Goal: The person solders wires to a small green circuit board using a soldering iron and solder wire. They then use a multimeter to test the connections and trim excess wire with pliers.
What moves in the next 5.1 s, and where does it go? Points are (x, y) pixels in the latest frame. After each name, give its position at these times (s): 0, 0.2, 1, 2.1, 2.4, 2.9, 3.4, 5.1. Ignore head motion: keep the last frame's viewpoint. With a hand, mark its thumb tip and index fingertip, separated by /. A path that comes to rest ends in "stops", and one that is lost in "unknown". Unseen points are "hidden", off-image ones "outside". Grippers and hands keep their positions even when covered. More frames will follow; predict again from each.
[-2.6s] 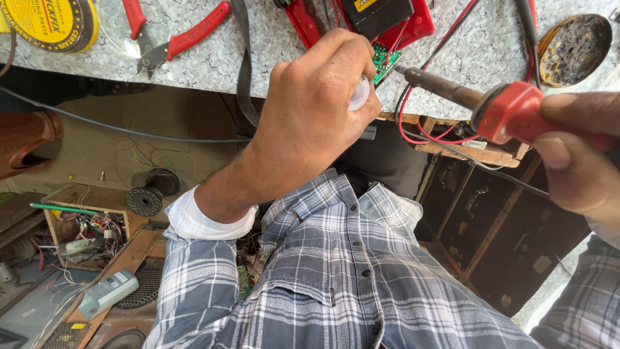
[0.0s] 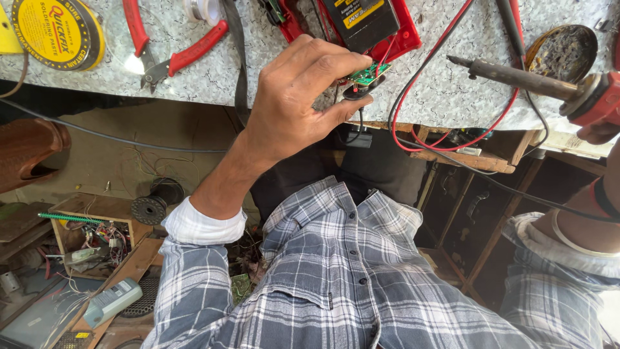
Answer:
red-handled soldering iron: hidden (602, 108) (536, 87) (511, 79) (508, 79) (505, 70) (533, 69) hidden
small green circuit board: (368, 77) (373, 79) (374, 85) (376, 87) (376, 86) (374, 85) (373, 84) (350, 67)
black charger cable with barrel plug: (361, 110) (361, 110) (361, 110) (361, 110) (361, 110) (361, 110) (361, 110) (347, 93)
left hand: (370, 102)/(364, 64) (373, 103)/(368, 70) (375, 109)/(363, 82) (376, 113)/(359, 93) (374, 113)/(359, 93) (372, 113)/(357, 93) (371, 114)/(354, 91) (331, 81)/(320, 56)

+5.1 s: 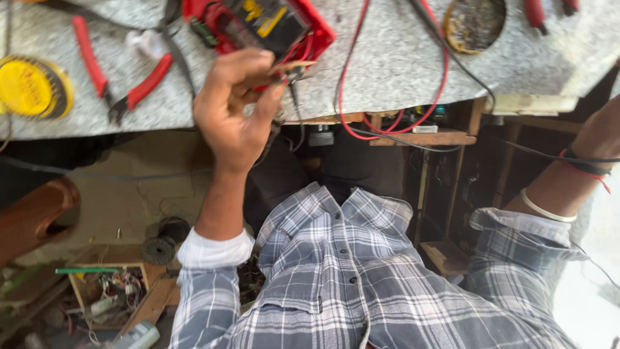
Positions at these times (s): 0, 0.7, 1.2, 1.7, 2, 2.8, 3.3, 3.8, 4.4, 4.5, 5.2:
red-handled soldering iron: hidden (605, 18) (537, 106) stops
small green circuit board: (294, 69) (292, 55) (307, 49) (302, 44) (298, 46) (296, 46) (296, 48) (298, 49) (300, 55) stops
black charger cable with barrel plug: (294, 92) (294, 76) (314, 72) (311, 93) (357, 51) (336, 38) (336, 35) (338, 35) (339, 41) stops
left hand: (281, 86)/(264, 66) (278, 66)/(267, 53) (304, 62)/(295, 60) (296, 58)/(286, 58) (283, 57)/(280, 50) (279, 56)/(275, 56) (285, 59)/(278, 57) (284, 62)/(279, 57) (286, 68)/(276, 60) stops
right hand: (614, 50)/(612, 34) outside (342, 87)/(353, 80) (309, 105)/(320, 125) (344, 72)/(342, 74) (318, 63)/(326, 59) (321, 60)/(327, 57) (321, 58)/(326, 57) (323, 63)/(327, 59) stops

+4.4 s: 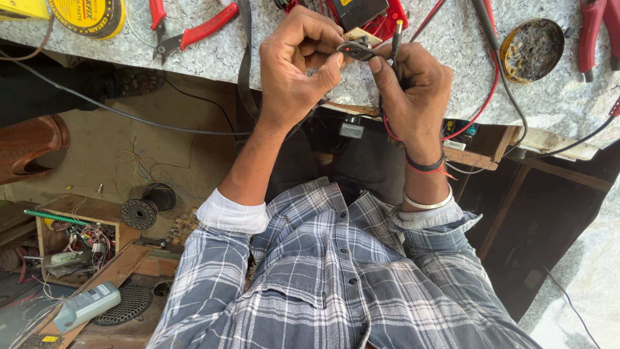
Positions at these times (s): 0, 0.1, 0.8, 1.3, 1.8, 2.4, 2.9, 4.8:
red-handled soldering iron: (616, 108) (616, 108) (616, 108) (616, 108) (616, 108) (616, 108) (616, 108) outside
small green circuit board: (358, 44) (358, 44) (359, 43) (357, 43) (358, 43) (359, 46) (357, 54) (348, 58)
black charger cable with barrel plug: (396, 41) (396, 41) (394, 42) (394, 41) (393, 42) (393, 44) (441, 44) (467, 26)
left hand: (341, 53)/(335, 42) (341, 53)/(335, 44) (342, 53)/(332, 43) (340, 51)/(332, 42) (340, 53)/(332, 44) (345, 59)/(336, 38) (340, 68)/(344, 54) (333, 76)/(334, 54)
right hand: (374, 59)/(379, 56) (374, 60)/(379, 57) (372, 59)/(377, 56) (372, 58)/(376, 55) (373, 59)/(377, 56) (372, 61)/(379, 56) (425, 52)/(425, 40) outside

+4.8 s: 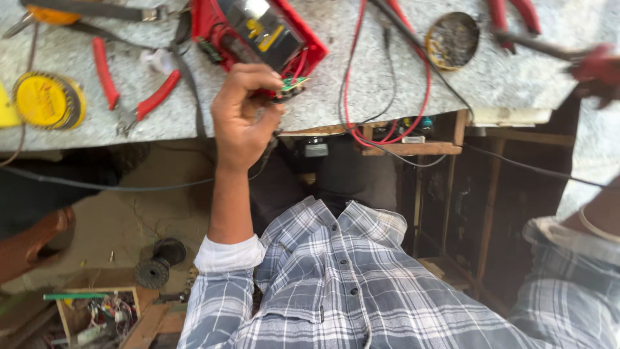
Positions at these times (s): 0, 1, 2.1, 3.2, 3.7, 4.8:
red-handled soldering iron: (596, 68) (549, 53) (409, 44) (397, 49) (398, 50) hidden
left hand: (284, 104)/(277, 86) (285, 109)/(278, 86) (297, 102)/(278, 82) (287, 106)/(278, 88) (287, 105)/(278, 88) (274, 108)/(268, 100)
right hand: (585, 83)/(580, 67) (599, 35)/(561, 63) (464, 51)/(451, 27) (440, 59)/(439, 39) (444, 58)/(439, 41) (602, 89)/(584, 70)

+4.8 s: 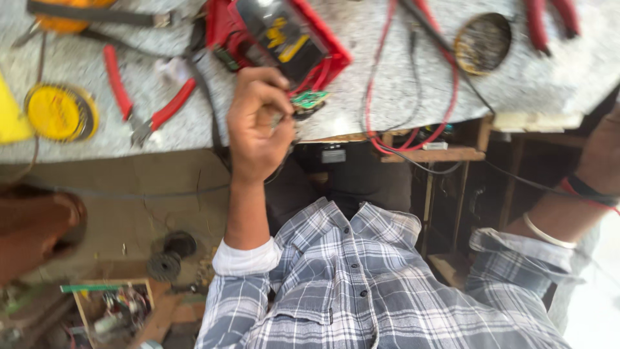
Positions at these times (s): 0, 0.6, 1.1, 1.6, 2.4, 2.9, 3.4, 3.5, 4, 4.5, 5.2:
small green circuit board: (307, 101) (301, 89) (305, 72) (303, 61) (306, 75) (303, 77) (305, 77) (304, 77) (304, 80) (292, 92) (289, 95)
left hand: (292, 116)/(286, 109) (297, 103)/(278, 89) (302, 79)/(294, 72) (300, 68)/(296, 58) (294, 80)/(293, 76) (298, 90)/(295, 83) (296, 91)/(292, 84) (296, 88)/(293, 83) (298, 93)/(293, 88) (285, 107)/(252, 60) (284, 106)/(231, 61)
right hand: outside/(619, 76) (596, 12)/outside (497, 64)/(496, 55) (456, 59)/(456, 44) (449, 67)/(454, 53) (451, 70)/(457, 58) (450, 72)/(456, 58) (447, 72)/(454, 57) (449, 71)/(456, 57) (459, 71)/(463, 61) (462, 73)/(469, 66)

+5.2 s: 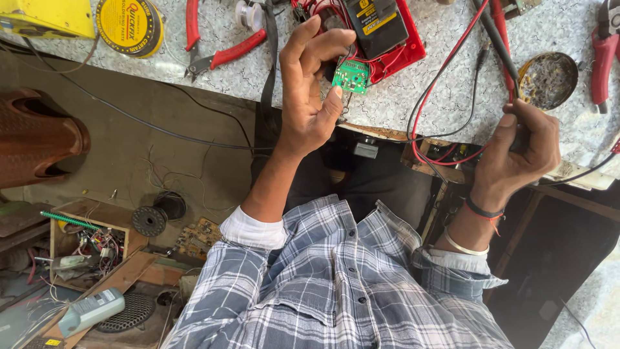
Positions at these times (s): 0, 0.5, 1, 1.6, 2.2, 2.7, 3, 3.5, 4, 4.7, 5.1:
small green circuit board: (352, 77) (350, 77) (349, 82) (354, 87) (367, 76) (361, 87) (361, 86) (366, 87) (369, 84) stops
left hand: (342, 86)/(311, 28) (341, 86)/(301, 24) (339, 88)/(295, 25) (348, 100)/(333, 35) (349, 81)/(358, 59) (341, 91)/(352, 88) (343, 91)/(352, 89) (356, 94)/(354, 87) (356, 87)/(356, 82) (358, 81)/(355, 76) (359, 81)/(356, 77)
right hand: (509, 108)/(516, 104) (512, 111)/(521, 106) (511, 111)/(520, 105) (510, 110)/(514, 104) (511, 109)/(515, 103) (511, 111)/(514, 105) (510, 111)/(514, 105) (510, 109)/(514, 103) (476, 103)/(485, 93) (455, 72)/(456, 63) (455, 72)/(458, 63)

